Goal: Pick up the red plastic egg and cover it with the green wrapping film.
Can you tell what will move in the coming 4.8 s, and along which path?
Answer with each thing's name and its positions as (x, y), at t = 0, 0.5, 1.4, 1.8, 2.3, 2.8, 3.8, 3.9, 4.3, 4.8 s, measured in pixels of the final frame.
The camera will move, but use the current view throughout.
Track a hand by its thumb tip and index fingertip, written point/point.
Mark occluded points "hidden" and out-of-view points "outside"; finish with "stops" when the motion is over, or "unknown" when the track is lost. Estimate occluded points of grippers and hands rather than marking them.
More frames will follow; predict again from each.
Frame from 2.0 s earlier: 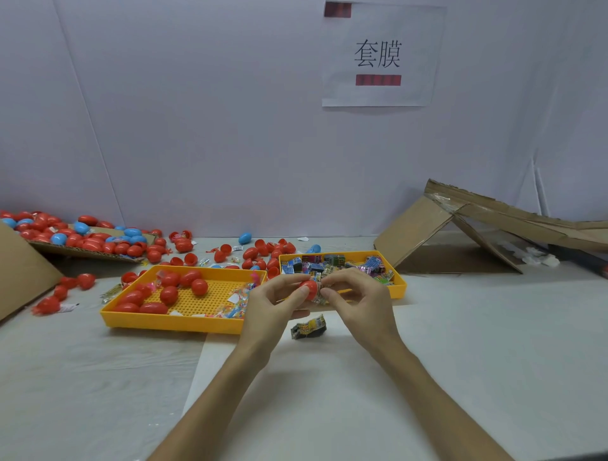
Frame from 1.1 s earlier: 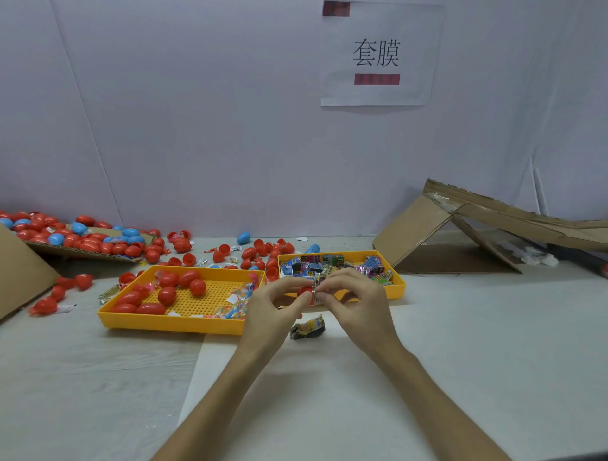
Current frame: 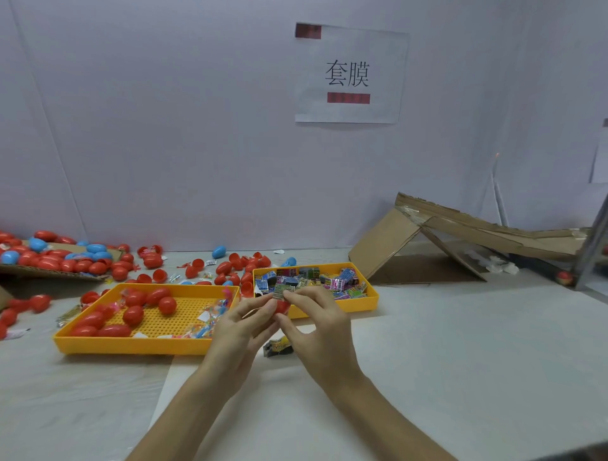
left hand: (272, 304)/(278, 295) (273, 302)/(281, 292) (273, 295)/(282, 292) (275, 296)/(286, 291) (274, 299)/(288, 295) (275, 292)/(297, 292) unknown

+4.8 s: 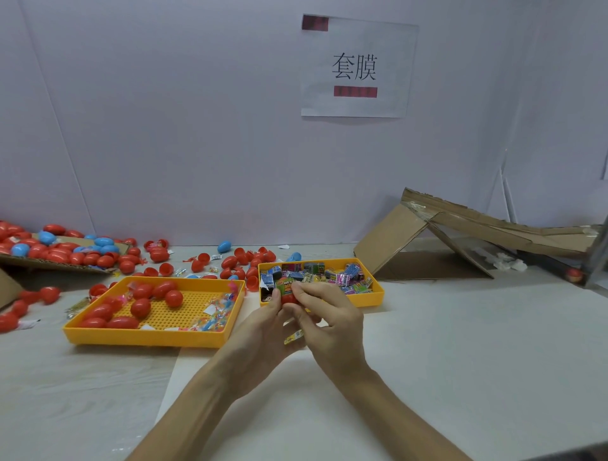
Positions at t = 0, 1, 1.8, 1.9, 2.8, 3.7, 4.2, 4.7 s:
red plastic egg: (288, 293) (288, 297) (293, 302) (294, 302) (295, 301) (293, 300) (260, 281) (280, 292)
green wrapping film sleeve: (285, 287) (285, 285) (289, 291) (289, 291) (292, 295) (291, 296) (258, 277) (279, 287)
left hand: (277, 286)/(307, 286) (278, 286)/(311, 289) (293, 287)/(306, 305) (295, 289)/(307, 304) (299, 307)/(299, 281) (300, 308)/(296, 276) (267, 286)/(259, 260) (283, 301)/(285, 267)
right hand: (294, 300)/(297, 282) (296, 303)/(298, 287) (302, 299)/(302, 300) (304, 298)/(304, 301) (304, 302)/(307, 305) (305, 300)/(307, 304) (292, 306)/(291, 306) (296, 295)/(297, 287)

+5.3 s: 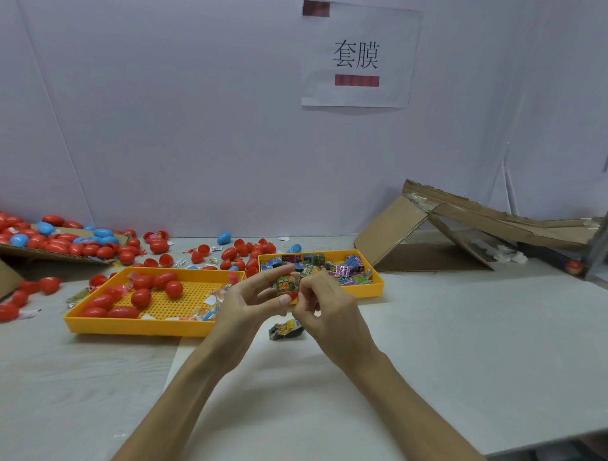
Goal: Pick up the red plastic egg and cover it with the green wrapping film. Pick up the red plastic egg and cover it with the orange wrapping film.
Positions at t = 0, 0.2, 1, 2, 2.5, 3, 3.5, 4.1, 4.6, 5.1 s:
red plastic egg: (289, 288) (289, 290) (286, 285) (288, 291) (289, 288) (290, 289) (291, 291) (323, 262) (587, 236) (587, 236)
green wrapping film sleeve: (287, 284) (288, 286) (286, 281) (291, 291) (290, 288) (290, 290) (290, 291) (326, 266) (587, 236) (587, 236)
bundle of printed film sleeves: (286, 330) (286, 330) (286, 330) (286, 330) (286, 330) (286, 330) (286, 330) (289, 327) (295, 324) (290, 305)
orange wrapping film sleeve: hidden hidden hidden hidden hidden hidden hidden hidden (301, 321) (294, 304)
left hand: (294, 296)/(295, 263) (302, 299)/(298, 266) (292, 299)/(282, 271) (278, 289)/(283, 284) (282, 284)/(283, 276) (287, 288)/(288, 283) (289, 292)/(291, 287) (288, 329)/(303, 316) (291, 330)/(300, 309) (291, 314)/(292, 294)
right hand: (302, 291)/(302, 292) (303, 293)/(303, 293) (301, 276)/(293, 282) (296, 291)/(295, 276) (298, 286)/(297, 277) (294, 292)/(291, 275) (295, 300)/(297, 291) (330, 269)/(326, 268) (371, 240)/(364, 236) (297, 295)/(307, 303)

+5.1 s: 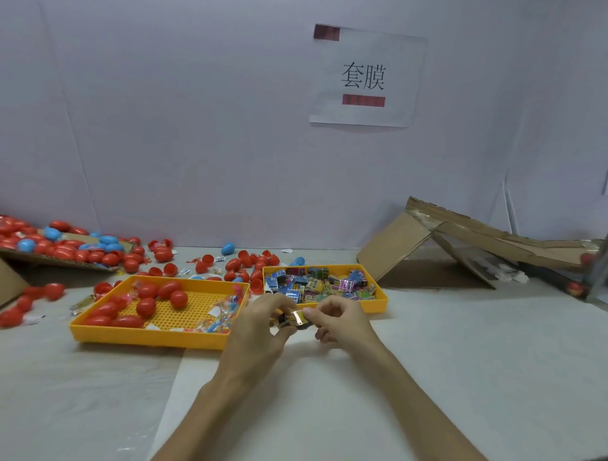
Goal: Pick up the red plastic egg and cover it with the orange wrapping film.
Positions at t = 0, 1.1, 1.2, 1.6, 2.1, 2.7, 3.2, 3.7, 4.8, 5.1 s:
bundle of printed film sleeves: (295, 319) (300, 341) stops
orange wrapping film sleeve: (299, 317) (321, 300) (318, 303) (302, 330) (302, 320) (299, 319) (294, 322) (297, 317) (299, 292) (298, 292)
left hand: (296, 328)/(298, 308) (306, 341)/(302, 316) (310, 317)/(303, 308) (301, 311)/(308, 319) (296, 317)/(296, 305) (296, 314)/(294, 302) (285, 313)/(290, 300) (286, 318)/(299, 307) (207, 286)/(214, 264) (188, 295)/(184, 282)
right hand: (302, 309)/(312, 317) (320, 293)/(322, 298) (315, 296)/(318, 302) (300, 316)/(305, 316) (303, 323)/(301, 301) (301, 319)/(300, 295) (296, 322)/(296, 309) (300, 315)/(299, 301) (332, 287)/(310, 280) (335, 283)/(308, 277)

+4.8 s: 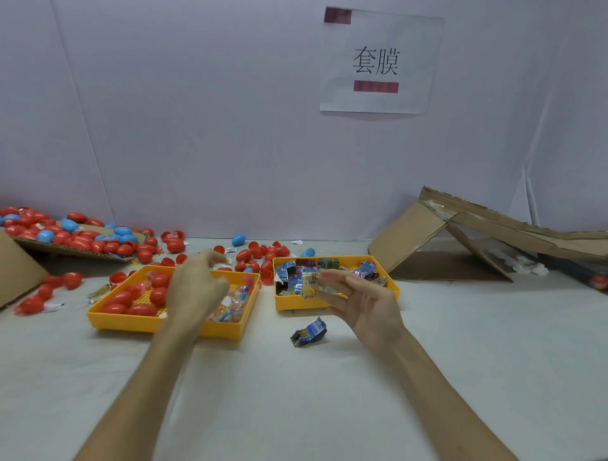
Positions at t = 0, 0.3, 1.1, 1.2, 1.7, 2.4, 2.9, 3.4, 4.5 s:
red plastic egg: (195, 285) (196, 285) (294, 281) (297, 282) (302, 290) stops
left hand: (218, 277)/(225, 255) (199, 286)/(196, 272) (294, 286)/(295, 266) (296, 287)/(296, 265) (304, 294)/(304, 273) (310, 296)/(311, 280) (307, 297)/(313, 279) (313, 296)/(318, 281) (305, 296)/(302, 282)
right hand: (343, 279)/(321, 271) (346, 274)/(319, 268) (358, 269)/(334, 259) (358, 269)/(333, 259) (337, 277)/(324, 264) (319, 291)/(317, 279) (318, 287)/(318, 284) (317, 290)/(315, 285) (304, 302)/(305, 281)

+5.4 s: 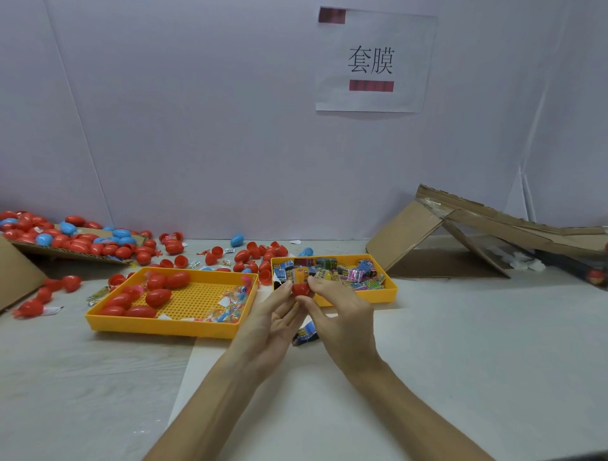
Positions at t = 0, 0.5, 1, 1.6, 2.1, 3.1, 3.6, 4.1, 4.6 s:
left hand: (297, 283)/(307, 279) (297, 286)/(312, 281) (297, 280)/(317, 280) (298, 287)/(319, 282) (292, 283)/(310, 281) (299, 283)/(302, 270) (307, 287)/(303, 275) (312, 295)/(309, 277) (313, 295)/(309, 278)
right hand: (302, 298)/(310, 278) (303, 293)/(311, 271) (306, 292)/(312, 272) (306, 292)/(309, 270) (298, 299)/(306, 274) (309, 290)/(306, 281) (312, 290)/(312, 294) (312, 292)/(316, 295) (315, 293)/(318, 297)

